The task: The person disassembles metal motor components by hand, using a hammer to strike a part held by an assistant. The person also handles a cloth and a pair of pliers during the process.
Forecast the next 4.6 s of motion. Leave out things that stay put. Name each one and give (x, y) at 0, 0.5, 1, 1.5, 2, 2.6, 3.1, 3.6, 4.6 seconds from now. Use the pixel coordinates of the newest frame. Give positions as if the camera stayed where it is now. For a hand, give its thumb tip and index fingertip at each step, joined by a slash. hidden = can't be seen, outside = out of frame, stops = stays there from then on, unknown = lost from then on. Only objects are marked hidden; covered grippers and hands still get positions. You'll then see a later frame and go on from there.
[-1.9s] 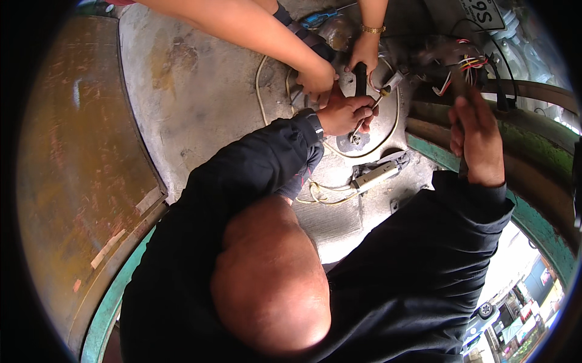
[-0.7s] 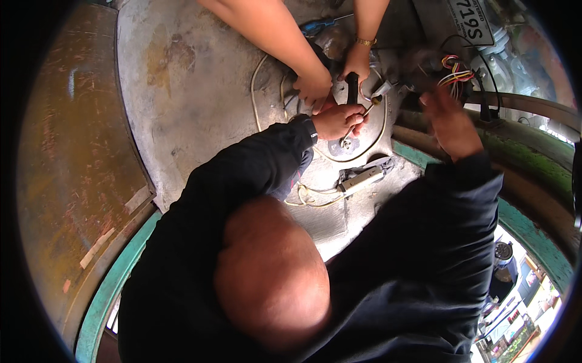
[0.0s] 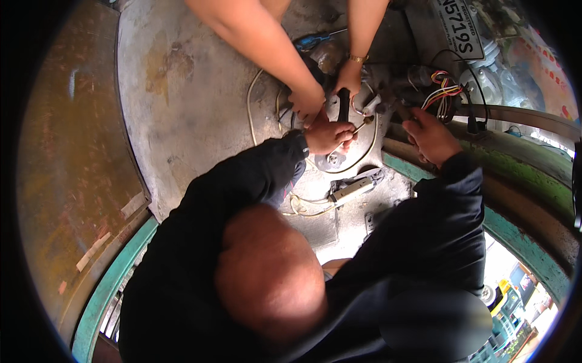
claw hammer: (400, 109) (385, 102) (395, 115) (345, 212) (313, 208) (319, 202) (317, 203) (321, 198) (318, 192)
yellow-handled screwdriver: (357, 130) (346, 126) (325, 118) (329, 133) (321, 137) (339, 146) (314, 137) (258, 142) (260, 138)
left hand: (350, 134)/(351, 140) (339, 131)/(342, 136) (329, 126)/(336, 126) (322, 147)/(320, 135) (316, 152)/(311, 141) (327, 160)/(325, 138) (299, 138)/(293, 132) (249, 142)/(251, 136) (329, 74)/(338, 67)
right hand: (408, 118)/(407, 117) (387, 117)/(386, 106) (399, 135)/(401, 127) (330, 220)/(335, 215) (299, 220)/(311, 205) (303, 209)/(313, 193) (300, 205)/(311, 190) (299, 206)/(313, 194) (331, 169)/(330, 167)

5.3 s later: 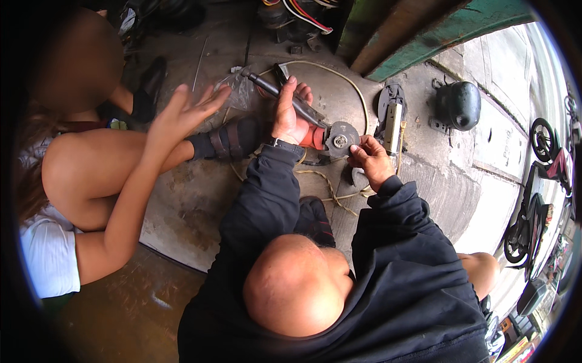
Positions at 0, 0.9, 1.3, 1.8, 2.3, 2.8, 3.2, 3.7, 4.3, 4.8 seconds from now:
claw hammer: (360, 184) (360, 184) (360, 184) (360, 184) (360, 184) (365, 179) (369, 175) (374, 170) (419, 172) (439, 208)
yellow-handled screwdriver: (283, 197) (283, 197) (283, 197) (283, 197) (283, 197) (281, 199) (280, 200) (279, 201) (318, 185) (374, 162)
dark locking pliers: (289, 100) (296, 108) (300, 106) (298, 101) (317, 104) stops
left hand: (291, 79)/(296, 83) (293, 83)/(296, 86) (297, 85)/(300, 89) (294, 80)/(296, 83) (340, 127)/(341, 114) (531, 332)/(529, 319) (402, 242)/(408, 237) (284, 213)/(281, 202) (319, 188)/(329, 177) (376, 173)/(388, 166)
right hand: (352, 146)/(353, 143) (353, 143)/(352, 137) (354, 142)/(354, 138) (325, 88)/(332, 80) (432, 145)/(432, 147) (433, 118)/(431, 120) (453, 153)/(455, 150) (372, 185)/(376, 171) (398, 184)/(400, 172) (424, 197)/(420, 189)

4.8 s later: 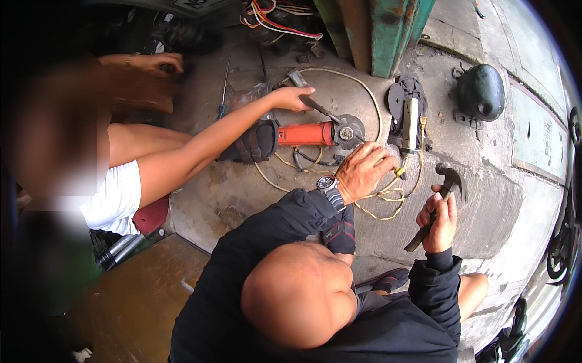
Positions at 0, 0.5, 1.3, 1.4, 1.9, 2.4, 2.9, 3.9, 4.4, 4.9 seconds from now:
claw hammer: (438, 201) (420, 211) (431, 222) (429, 222) (430, 229) (422, 216) (450, 221) (470, 235) (455, 198) (484, 202)
yellow-handled screwdriver: (384, 159) (385, 161) (388, 160) (388, 159) (388, 160) (390, 158) (389, 155) (396, 147) (397, 141) (392, 136)
left hand: (383, 169)/(394, 161) (380, 162)/(391, 156) (378, 159)/(391, 153) (379, 158)/(391, 153) (377, 158)/(390, 154) (377, 155)/(390, 151) (376, 151)/(389, 148) (381, 144)/(393, 140) (384, 140)/(395, 135) (387, 137)/(396, 130)
right hand: (439, 195)/(435, 186) (417, 201)/(410, 194) (423, 209)/(417, 197) (423, 208)/(416, 197) (426, 209)/(418, 203) (427, 206)/(421, 207) (445, 200)/(439, 201) (471, 205)/(464, 204) (451, 176)/(448, 180) (485, 173)/(480, 175)

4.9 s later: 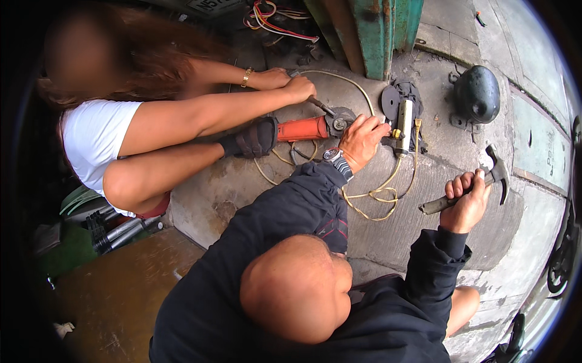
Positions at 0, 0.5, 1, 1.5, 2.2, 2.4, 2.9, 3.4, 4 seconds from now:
claw hammer: (473, 187) (453, 183) (463, 183) (464, 174) (481, 173) (436, 160) (473, 141) (491, 140) (454, 140)
yellow-handled screwdriver: (383, 131) (387, 132) (388, 130) (386, 125) (384, 122) (389, 123) (384, 120) (387, 117) (388, 116)
left hand: (381, 135)/(389, 128) (382, 136)/(389, 130) (386, 135)/(394, 125) (384, 130)/(391, 120) (383, 129)/(388, 121) (387, 124)/(391, 118) (383, 120)/(387, 115) stops
right hand: (478, 169)/(473, 171) (452, 163)/(443, 164) (471, 171)/(461, 169) (470, 164)/(458, 161) (487, 155)/(478, 156) (459, 145)/(455, 155) (474, 129)/(472, 137) (491, 116)/(485, 122) (454, 125)/(445, 126)

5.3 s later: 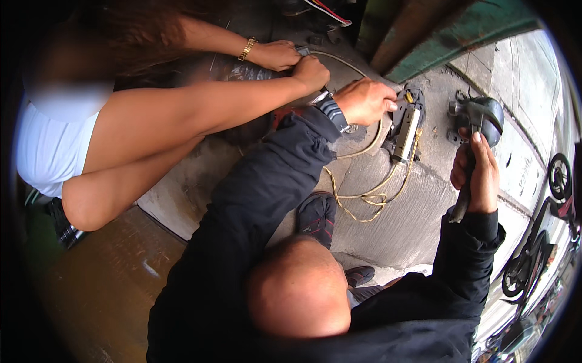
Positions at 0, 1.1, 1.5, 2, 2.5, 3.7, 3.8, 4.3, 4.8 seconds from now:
claw hammer: (474, 150) (480, 147) (483, 146) (525, 177) (455, 160) (476, 148) (493, 151) (446, 178) (451, 167)
yellow-handled screwdriver: (397, 100) (394, 104) (395, 108) (405, 113) (402, 119) (390, 112) (378, 110) (374, 90) (391, 96)
left hand: (395, 105)/(387, 102) (391, 108)/(389, 106) (389, 111)/(389, 107) (399, 117)/(399, 114) (396, 122)/(396, 119) (381, 116)/(382, 115) (373, 116)/(373, 115) (376, 98)/(378, 95) (390, 103)/(390, 105)
right hand: (478, 133)/(462, 131) (487, 133)/(470, 124) (487, 133)/(475, 137) (523, 157)/(512, 148) (450, 146)/(447, 154) (476, 139)/(468, 145) (496, 138)/(487, 136) (448, 171)/(439, 168) (456, 159)/(443, 155)

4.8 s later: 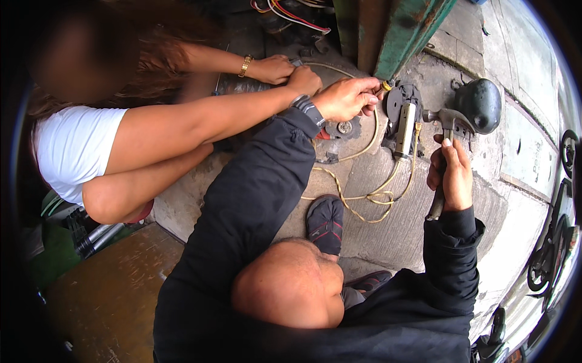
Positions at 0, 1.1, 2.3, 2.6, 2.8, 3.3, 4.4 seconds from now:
claw hammer: (446, 150) (447, 110) (504, 105) (472, 101) (438, 116) (415, 161) (368, 200)
yellow-handled screwdriver: (376, 93) (378, 101) (379, 98) (376, 98) (377, 96) (335, 123) (297, 197)
left hand: (376, 99)/(377, 101) (376, 106)/(378, 107) (376, 104)/(377, 109) (372, 105)/(373, 108) (373, 107)/(374, 109) (336, 130)/(340, 126) (309, 144)/(309, 116)
right hand: (448, 140)/(436, 140) (447, 104)/(439, 109) (507, 93)/(497, 97) (471, 92)/(459, 93) (432, 106)/(427, 114) (409, 167)/(413, 158) (374, 214)/(371, 196)

